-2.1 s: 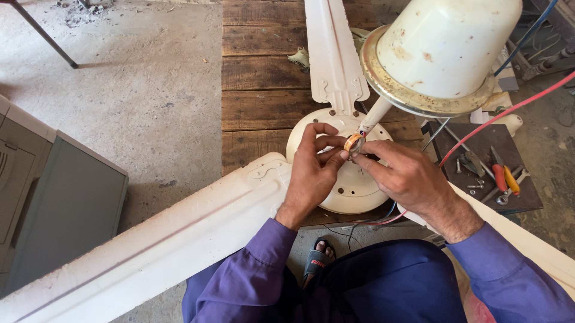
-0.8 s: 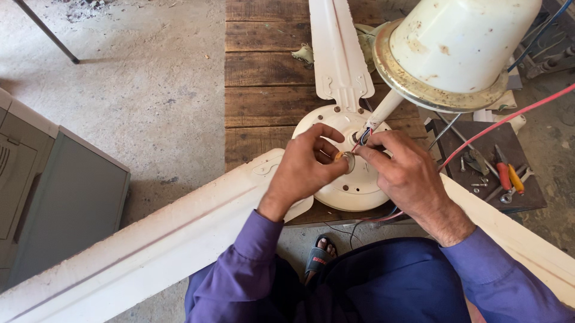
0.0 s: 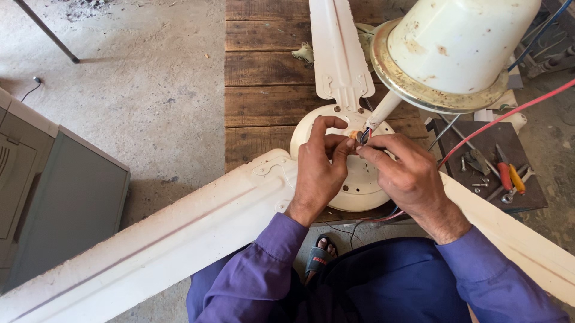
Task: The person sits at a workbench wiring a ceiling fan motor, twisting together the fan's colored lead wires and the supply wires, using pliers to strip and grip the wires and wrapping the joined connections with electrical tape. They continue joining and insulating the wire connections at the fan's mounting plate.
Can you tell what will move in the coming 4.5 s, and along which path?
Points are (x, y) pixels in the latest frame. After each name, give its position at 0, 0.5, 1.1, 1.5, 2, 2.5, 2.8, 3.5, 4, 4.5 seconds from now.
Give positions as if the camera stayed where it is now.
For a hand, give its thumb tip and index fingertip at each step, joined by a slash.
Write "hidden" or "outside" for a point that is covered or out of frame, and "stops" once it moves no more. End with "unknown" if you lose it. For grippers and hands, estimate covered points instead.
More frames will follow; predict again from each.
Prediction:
small roll of yellow electrical tape: (356, 137) (356, 143) (356, 149) (363, 168) (361, 167) (353, 169) (355, 161) (359, 150) (365, 159) (370, 169)
left hand: (350, 140)/(341, 126) (351, 154)/(361, 125) (351, 153)/(362, 134) (359, 158)/(365, 149) (351, 163)/(367, 151) (351, 167)/(362, 148) (355, 170)/(353, 137) (348, 161)/(364, 131) (344, 146)/(349, 140) (355, 165)/(367, 154)
right hand: (383, 158)/(363, 147) (366, 152)/(378, 145) (355, 171)/(362, 156) (359, 168)/(369, 164) (356, 176)/(367, 171) (352, 183)/(358, 171) (352, 165)/(371, 162) (358, 167)/(368, 154) (359, 167)/(362, 148) (357, 171)/(372, 157)

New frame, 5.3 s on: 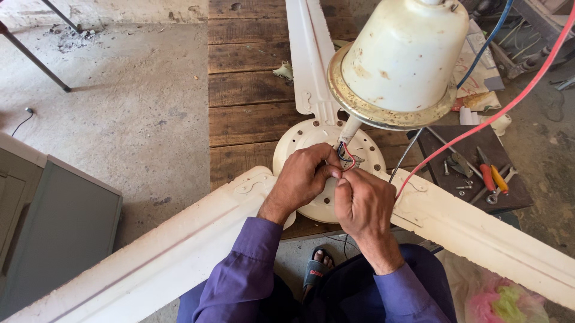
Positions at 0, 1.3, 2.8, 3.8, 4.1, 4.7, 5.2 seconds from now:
small roll of yellow electrical tape: hidden (360, 189) (474, 149) (468, 152) stops
red and blue supply wires: (492, 118) (492, 118) (492, 118) (492, 82) (505, 45) outside (574, 19)
left hand: (338, 170)/(332, 166) (330, 175)/(334, 165) (474, 250)/(474, 223) outside outside outside (303, 100)/(306, 81)
right hand: (344, 179)/(344, 189) (352, 184)/(347, 178) (463, 152)/(484, 142) outside/(459, 11) outside outside (449, 146)/(442, 140)

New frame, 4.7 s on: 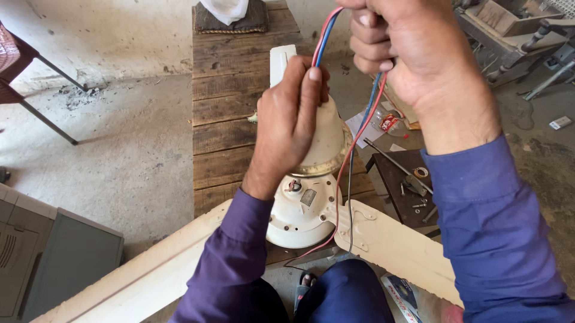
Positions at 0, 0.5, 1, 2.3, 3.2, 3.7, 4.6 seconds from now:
red and blue supply wires: (379, 85) (401, 99) stops
small metal bolt: hidden hidden hidden (420, 209) (428, 193) (335, 222) (303, 194)
left hand: (316, 70)/(321, 76) (253, 154)/(256, 139) (302, 193)/(300, 175) (419, 228)/(419, 203) (407, 248)/(411, 229) (310, 192)/(288, 180) (293, 197)/(289, 185)
right hand: outside/(365, 14) (344, 187)/(340, 183) (303, 195)/(302, 183) (424, 207)/(421, 201) (428, 197)/(427, 192) (333, 227)/(331, 225) (311, 192)/(311, 188)

